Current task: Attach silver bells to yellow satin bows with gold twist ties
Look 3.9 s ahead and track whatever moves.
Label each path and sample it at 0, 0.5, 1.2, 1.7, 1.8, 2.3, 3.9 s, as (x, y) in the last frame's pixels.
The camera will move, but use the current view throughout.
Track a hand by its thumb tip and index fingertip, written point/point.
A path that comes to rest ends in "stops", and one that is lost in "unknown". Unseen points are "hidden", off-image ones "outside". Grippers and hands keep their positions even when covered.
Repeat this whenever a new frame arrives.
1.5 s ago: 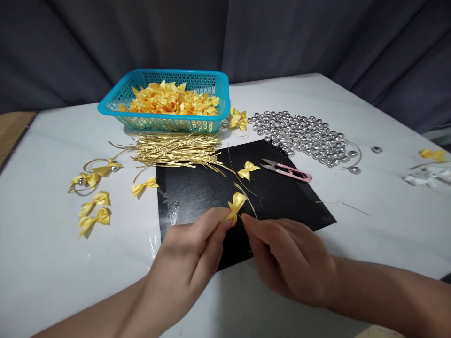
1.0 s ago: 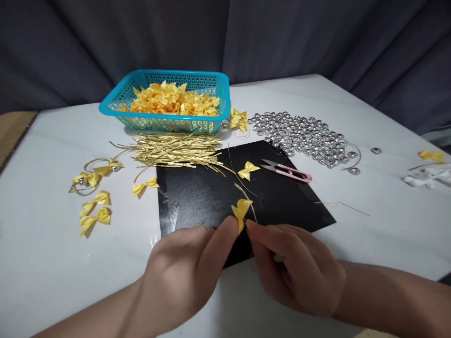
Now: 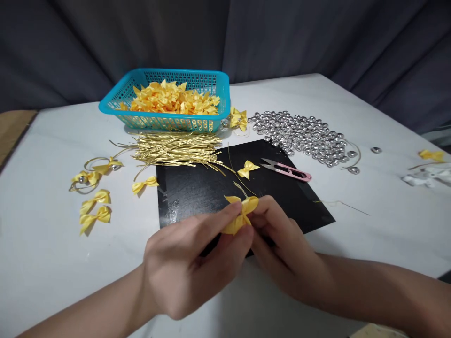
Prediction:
yellow satin bow: (241, 214) (242, 224) (240, 234) (237, 216) (235, 220) (237, 224) (231, 216)
gold twist tie: (245, 194) (248, 200) (251, 207) (249, 203) (251, 203) (251, 207) (251, 209)
left hand: (241, 229)/(255, 223) (234, 228)/(239, 216) (226, 234)/(235, 220) (224, 220)/(229, 220) (226, 221)/(221, 229) (225, 221)/(230, 224) (231, 216)/(228, 219)
right hand: (244, 226)/(242, 227) (244, 232)/(254, 240) (253, 232)/(244, 242) (262, 230)/(250, 229) (281, 224)/(252, 219) (277, 217)/(256, 221) (260, 235)/(243, 230)

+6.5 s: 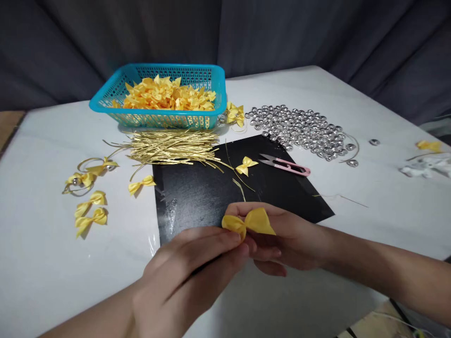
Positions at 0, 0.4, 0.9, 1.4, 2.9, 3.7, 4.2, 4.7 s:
yellow satin bow: (246, 224) (244, 225) (244, 233) (243, 237) (228, 213) (231, 220) (229, 226) (232, 231)
gold twist tie: (244, 197) (245, 199) (245, 198) (245, 198) (244, 196) (244, 201) (245, 206) (244, 210)
left hand: (219, 272)/(249, 250) (219, 272)/(242, 252) (216, 265)/(243, 255) (219, 264)/(239, 259) (226, 225)/(235, 214) (227, 229)/(225, 227) (225, 234)/(222, 234) (229, 238)/(226, 238)
right hand: (239, 217)/(243, 233) (238, 219)/(238, 236) (237, 226)/(233, 235) (234, 231)/(235, 237) (243, 226)/(237, 225) (241, 234)/(236, 233) (246, 239)/(238, 236) (258, 239)/(249, 237)

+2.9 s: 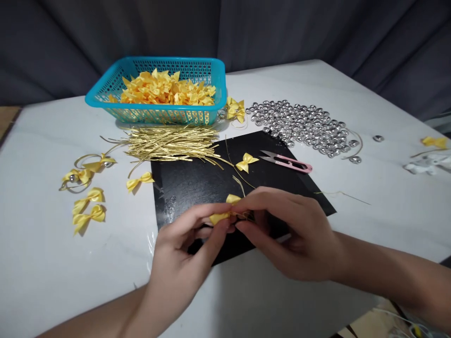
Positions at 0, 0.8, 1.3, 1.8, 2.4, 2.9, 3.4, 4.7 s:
yellow satin bow: (227, 210) (230, 218) (228, 223) (231, 228) stops
gold twist tie: (244, 192) (243, 198) (244, 203) (243, 207) (241, 203) (238, 202) (235, 202) (234, 203)
left hand: (225, 222)/(234, 211) (226, 226)/(224, 225) (224, 231)/(221, 232) (228, 235)/(225, 236) (233, 240)/(231, 234) (237, 239)/(232, 231) (239, 241)/(236, 231) (233, 238)/(240, 227)
right hand: (242, 223)/(236, 223) (241, 231)/(235, 231) (245, 237)/(237, 234) (258, 237)/(248, 235) (259, 238)/(246, 234) (256, 235)/(247, 241) (257, 242)/(241, 242) (257, 237)/(240, 240)

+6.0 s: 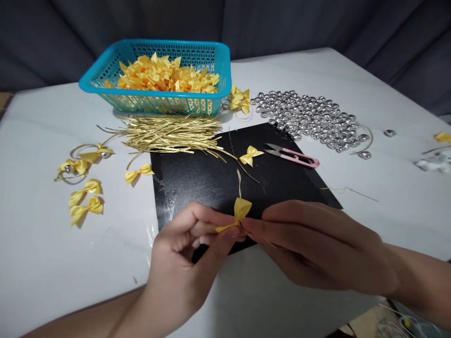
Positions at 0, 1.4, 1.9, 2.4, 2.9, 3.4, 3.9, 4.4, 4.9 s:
yellow satin bow: (237, 216) (239, 209) (242, 207) (240, 210) (238, 209) (234, 203) (232, 217) (240, 227) (248, 245)
gold twist tie: (240, 192) (240, 189) (239, 188) (239, 188) (239, 189) (242, 208) (238, 190) (238, 187) (242, 201)
left hand: (235, 229)/(234, 233) (218, 232)/(242, 226) (221, 227)/(245, 225) (223, 233)/(258, 231) (220, 231)/(248, 220) (222, 225)/(243, 218) (234, 232)/(245, 214) (238, 236)/(245, 202) (236, 235)/(248, 232)
right hand: (259, 227)/(248, 237) (250, 226)/(235, 231) (241, 218)/(239, 225) (237, 214)/(236, 217) (232, 211)/(228, 222) (245, 198)/(242, 190) (234, 209)/(231, 210) (228, 223)/(235, 218) (245, 218)/(250, 231)

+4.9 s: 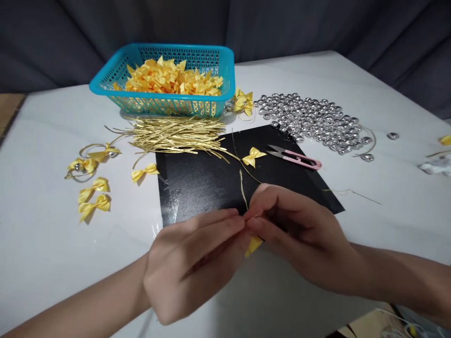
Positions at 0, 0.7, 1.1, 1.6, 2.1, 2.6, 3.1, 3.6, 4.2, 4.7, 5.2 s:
yellow satin bow: (252, 242) (246, 238) (239, 233) (238, 229) (232, 223) (234, 235) (231, 234) (235, 249) (238, 233) (221, 216) (225, 211)
gold twist tie: (245, 200) (245, 197) (244, 186) (243, 179) (245, 202) (244, 227) (259, 203) (245, 242) (259, 226) (262, 183) (345, 159)
left hand: (240, 233)/(251, 230) (237, 231)/(245, 234) (232, 227)/(236, 231) (230, 226)/(233, 230) (225, 221)/(231, 229) (227, 238)/(234, 239) (221, 233)/(228, 238) (215, 251)/(232, 252) (229, 228)/(232, 233) (208, 206)/(219, 218) (216, 202)/(224, 214)
right hand: (248, 217)/(254, 228) (254, 220)/(247, 216) (239, 218)/(231, 219) (238, 217)/(239, 225) (251, 188)/(262, 197) (238, 203)/(227, 217) (261, 188)/(255, 180) (235, 226)/(227, 220) (258, 211)/(248, 215) (308, 162)/(305, 165) unknown

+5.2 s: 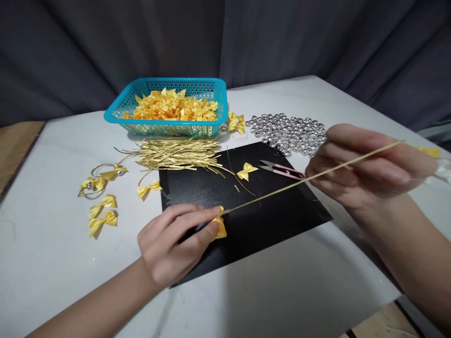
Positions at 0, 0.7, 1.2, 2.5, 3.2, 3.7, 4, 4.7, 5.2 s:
yellow satin bow: (219, 223) (225, 222) (226, 221) (267, 240) (259, 236) (258, 237) (254, 237) (248, 238) (247, 238)
gold twist tie: (307, 179) (326, 183) (312, 180) (292, 218) (286, 207) (283, 208) (271, 205) (269, 205) (267, 205)
small silver bell: hidden hidden hidden hidden hidden (294, 132) (265, 173) (263, 182) (264, 181)
left hand: (212, 215)/(218, 225) (221, 215)/(227, 225) (222, 222)/(227, 230) (278, 186)/(261, 172) (259, 162)/(240, 166) (281, 189)/(259, 190) (274, 196)/(264, 204) (264, 190)/(256, 201) (265, 192)/(256, 203)
right hand: (372, 121)/(351, 162) (430, 87)/(389, 95) unknown

